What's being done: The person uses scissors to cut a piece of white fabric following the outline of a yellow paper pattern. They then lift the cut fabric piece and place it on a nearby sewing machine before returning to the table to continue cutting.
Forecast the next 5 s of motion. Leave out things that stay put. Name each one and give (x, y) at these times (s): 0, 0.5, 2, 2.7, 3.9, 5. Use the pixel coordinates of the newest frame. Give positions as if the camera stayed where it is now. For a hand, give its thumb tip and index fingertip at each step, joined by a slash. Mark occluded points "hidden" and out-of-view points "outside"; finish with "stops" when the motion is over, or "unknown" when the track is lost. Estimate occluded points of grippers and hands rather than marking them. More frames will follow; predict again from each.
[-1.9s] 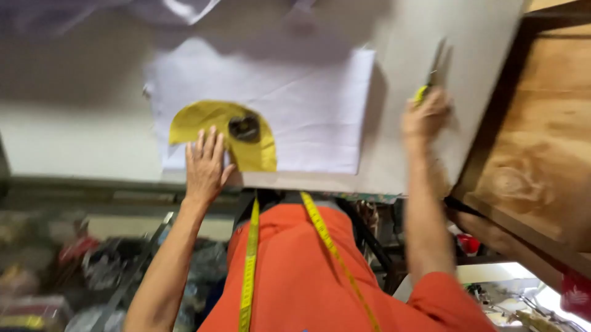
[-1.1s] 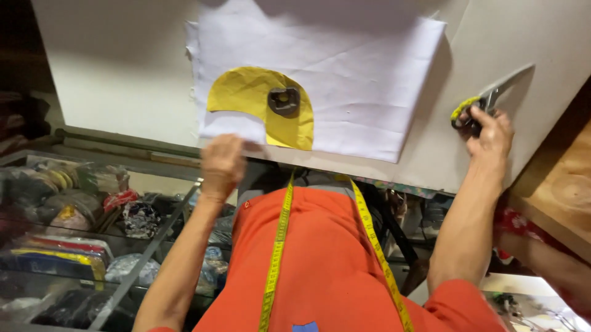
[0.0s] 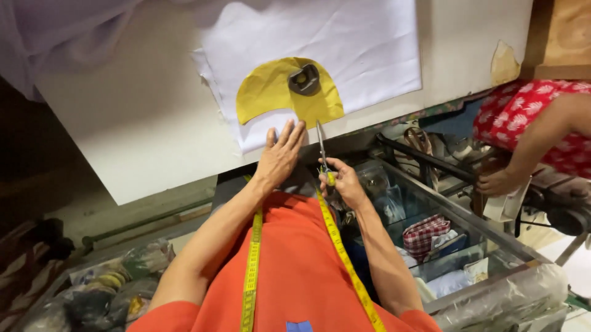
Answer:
yellow-handled scissors: (324, 160) (323, 158) (231, 186) (212, 155) (206, 149) (214, 140)
left hand: (298, 154)/(305, 132) (272, 148)/(277, 133) (226, 124)/(247, 114) (223, 121)/(246, 114) (225, 119)/(247, 112) (228, 121)/(250, 110)
right hand: (319, 176)/(321, 159) (318, 177)/(320, 158) (220, 196)/(222, 186) (192, 161)/(203, 156) (187, 149)/(204, 145) (200, 137)/(215, 136)

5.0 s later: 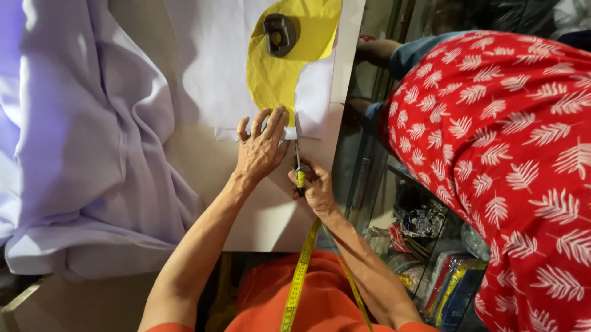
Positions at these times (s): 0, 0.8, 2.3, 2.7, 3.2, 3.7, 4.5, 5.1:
yellow-handled scissors: (298, 160) (295, 153) (286, 140) (286, 136) (283, 133) (281, 130) (284, 133) (345, 162)
left hand: (287, 139)/(285, 114) (277, 129)/(286, 114) (270, 122)/(279, 115) (265, 116)/(271, 113) (262, 116)/(266, 116) (262, 118)/(264, 119) (266, 118)/(275, 115) (302, 90)/(320, 66)
right hand: (289, 172)/(295, 158) (284, 167)/(292, 153) (271, 151)/(282, 139) (271, 144)/(281, 132) (268, 139)/(279, 129) (266, 134)/(277, 126) (275, 142)/(280, 132) (337, 177)/(339, 159)

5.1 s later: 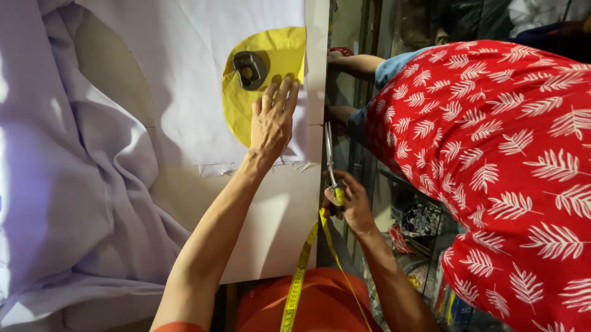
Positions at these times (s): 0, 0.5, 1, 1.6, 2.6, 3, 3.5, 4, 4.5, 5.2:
yellow-handled scissors: (332, 173) (338, 164) (335, 136) (335, 129) (350, 97) (342, 82) (336, 77) stops
left hand: (281, 108)/(295, 84) (290, 107)/(302, 87) (300, 111)/(299, 86) (301, 108)/(294, 81) (297, 102)/(293, 81) (296, 117)/(287, 98) (294, 117)/(279, 97) (291, 105)/(280, 84) (293, 101)/(282, 81) (287, 116)/(254, 114)
right hand: (326, 189)/(326, 172) (334, 180)/(333, 162) (329, 151)/(328, 136) (335, 144)/(332, 130) (364, 114)/(351, 91) (364, 98)/(345, 81) (359, 91)/(337, 75) (362, 92)/(338, 77) (360, 92)/(340, 80) (359, 88)/(338, 76)

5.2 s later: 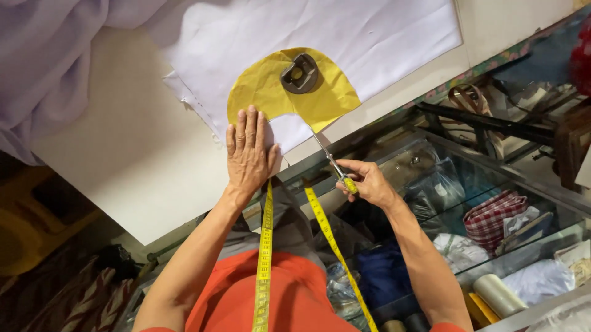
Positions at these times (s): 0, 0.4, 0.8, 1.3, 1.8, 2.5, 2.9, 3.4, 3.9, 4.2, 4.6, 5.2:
yellow-handled scissors: (332, 161) (329, 157) (329, 154) (330, 150) (329, 143) (330, 131) (329, 126) (329, 118) (333, 107) (328, 101) (324, 100) (341, 152)
small cut piece of white fabric: hidden hidden hidden hidden (286, 132) (286, 132) (286, 132) (286, 132) (286, 132) (286, 132) (284, 134) (277, 175)
left hand: (279, 143)/(263, 113) (280, 144)/(263, 114) (279, 143)/(263, 114) (279, 143)/(261, 112) (279, 142)/(261, 112) (278, 142)/(258, 111) (276, 142)/(257, 111) (276, 143)/(256, 111) (276, 143)/(256, 111) (275, 144)/(256, 112) (276, 144)/(256, 113) (265, 186)/(263, 182)
right hand: (336, 186)/(335, 162) (334, 181)/(335, 157) (333, 178)/(333, 154) (337, 173)/(336, 149) (337, 167)/(332, 145) (343, 152)/(335, 133) (343, 146)/(333, 128) (346, 136)/(330, 116) (355, 118)/(334, 102) (351, 113)/(330, 97) (351, 114)/(329, 95) (361, 166)/(339, 147)

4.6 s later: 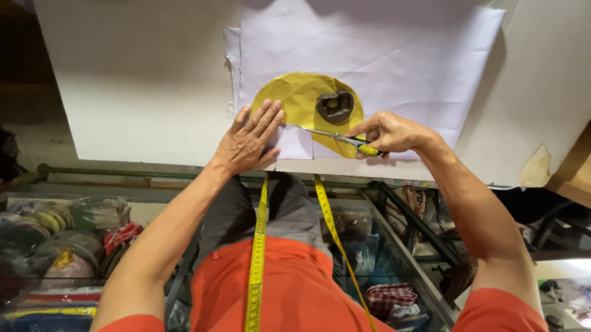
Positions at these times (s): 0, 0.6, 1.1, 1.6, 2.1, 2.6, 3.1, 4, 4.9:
yellow-handled scissors: (344, 139) (330, 186) (312, 219) (261, 201) (208, 162) (211, 153) (212, 155) (213, 164) (216, 160)
small cut piece of white fabric: (290, 142) (260, 170) (86, 28) stops
left hand: (281, 147)/(285, 112) (248, 175)/(248, 171) (229, 49)/(229, 45) (264, 105)/(284, 103) (250, 98)/(272, 95) stops
right hand: (360, 163)/(349, 138) (339, 208)/(328, 181) (318, 241)/(311, 219) (252, 227)/(262, 204) (188, 174)/(200, 160) (189, 168)/(207, 148) (188, 164)/(209, 152) (193, 176)/(212, 163) (197, 173)/(217, 160)

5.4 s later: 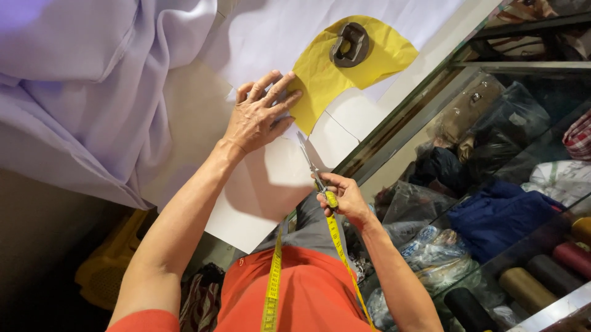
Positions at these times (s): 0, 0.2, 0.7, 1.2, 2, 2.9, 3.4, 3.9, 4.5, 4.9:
yellow-handled scissors: (318, 176) (319, 178) (326, 179) (327, 173) (326, 171) (319, 168) (315, 165) (311, 163) (302, 159) (295, 156)
left hand: (291, 118)/(301, 96) (290, 118)/(301, 96) (292, 118)/(300, 97) (291, 118)/(300, 97) (291, 118)/(299, 97) (288, 111)/(299, 95) (281, 106)/(296, 92) (268, 109)/(284, 88) (260, 117)/(272, 105) (259, 116)/(271, 105)
right hand: (316, 198)/(317, 176) (319, 199)/(318, 177) (326, 197)/(324, 175) (331, 194)/(326, 173) (330, 193)/(325, 171) (322, 189)/(321, 167) (317, 187)/(315, 165) (311, 184)/(309, 160) (299, 181)/(301, 157) (289, 178)/(296, 158)

